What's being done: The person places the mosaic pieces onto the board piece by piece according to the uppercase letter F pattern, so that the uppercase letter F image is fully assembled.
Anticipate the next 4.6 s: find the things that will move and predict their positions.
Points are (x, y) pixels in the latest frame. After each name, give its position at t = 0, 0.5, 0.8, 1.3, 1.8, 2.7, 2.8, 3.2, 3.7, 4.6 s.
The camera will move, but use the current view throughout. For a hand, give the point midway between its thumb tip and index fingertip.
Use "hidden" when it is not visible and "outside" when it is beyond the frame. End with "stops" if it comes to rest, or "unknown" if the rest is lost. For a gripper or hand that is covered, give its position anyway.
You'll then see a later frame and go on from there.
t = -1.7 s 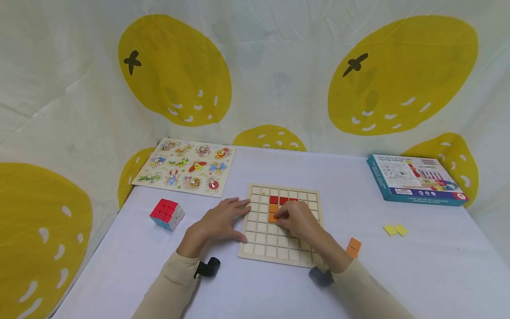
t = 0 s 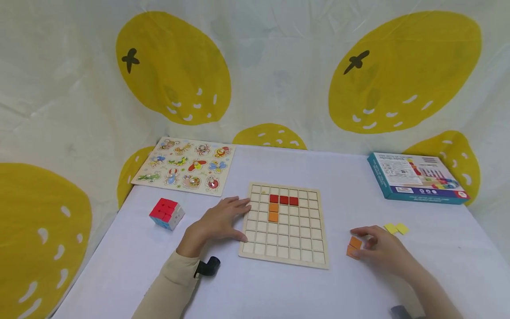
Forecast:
orange square tile: (355, 243) (355, 243) (355, 242) (352, 238) (341, 223) (289, 224) (283, 225) (276, 228) stops
right hand: (357, 242) (358, 245) (358, 245) (355, 239) (347, 225) (294, 227) (289, 228) (282, 232) stops

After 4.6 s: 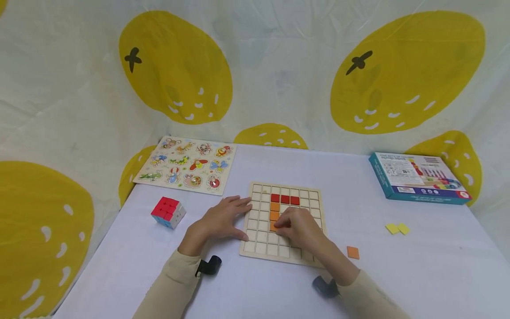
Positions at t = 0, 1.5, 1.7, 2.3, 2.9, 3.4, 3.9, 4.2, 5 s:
orange square tile: (353, 253) (353, 253) (353, 253) (353, 253) (353, 252) (354, 253) (353, 233) (344, 229) (300, 229)
right hand: (280, 232) (304, 221) (327, 223) (355, 246) (357, 256) (359, 255) (358, 237) (351, 232) (306, 231)

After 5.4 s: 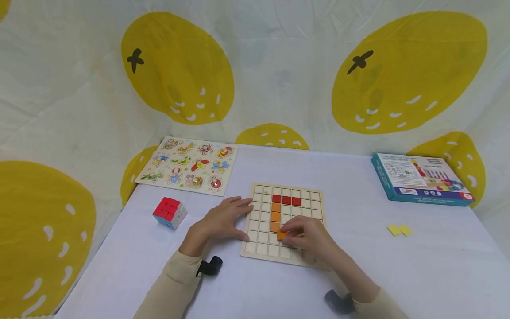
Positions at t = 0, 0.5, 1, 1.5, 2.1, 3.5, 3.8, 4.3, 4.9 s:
right hand: (286, 239) (280, 243) (279, 245) (279, 244) (279, 244) (332, 233) (364, 232) (392, 230) (401, 232)

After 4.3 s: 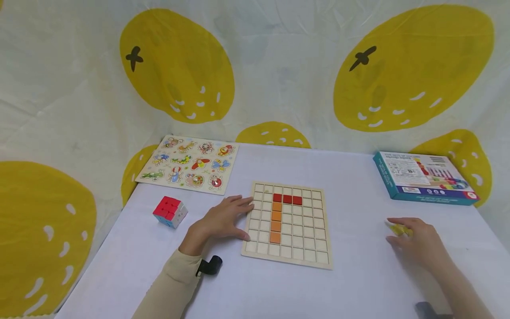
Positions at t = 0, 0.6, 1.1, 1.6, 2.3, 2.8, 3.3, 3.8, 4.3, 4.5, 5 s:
yellow square tile: (396, 229) (395, 229) (392, 230) (388, 228) (344, 221) (307, 223) (292, 221) (288, 219) stops
right hand: (394, 229) (403, 231) (402, 234) (399, 229) (350, 222) (313, 226) (298, 223) stops

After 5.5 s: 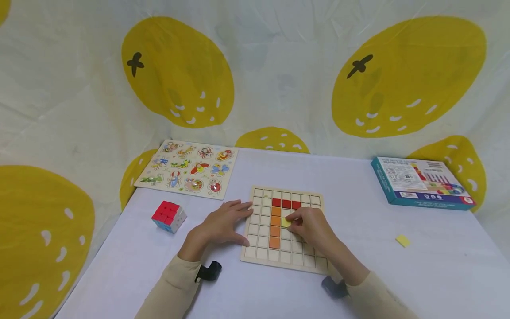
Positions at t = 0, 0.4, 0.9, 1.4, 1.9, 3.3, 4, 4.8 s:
yellow square tile: (403, 241) (403, 241) (403, 241) (403, 241) (403, 241) hidden (362, 223) (307, 223)
right hand: (292, 226) (292, 226) (292, 229) (333, 223) (397, 233) unknown

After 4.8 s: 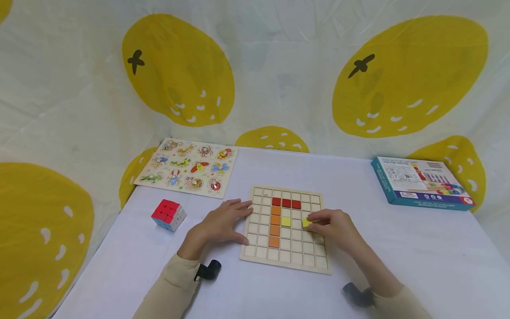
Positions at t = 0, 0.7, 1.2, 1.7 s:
yellow square tile: (307, 222) (299, 223) stops

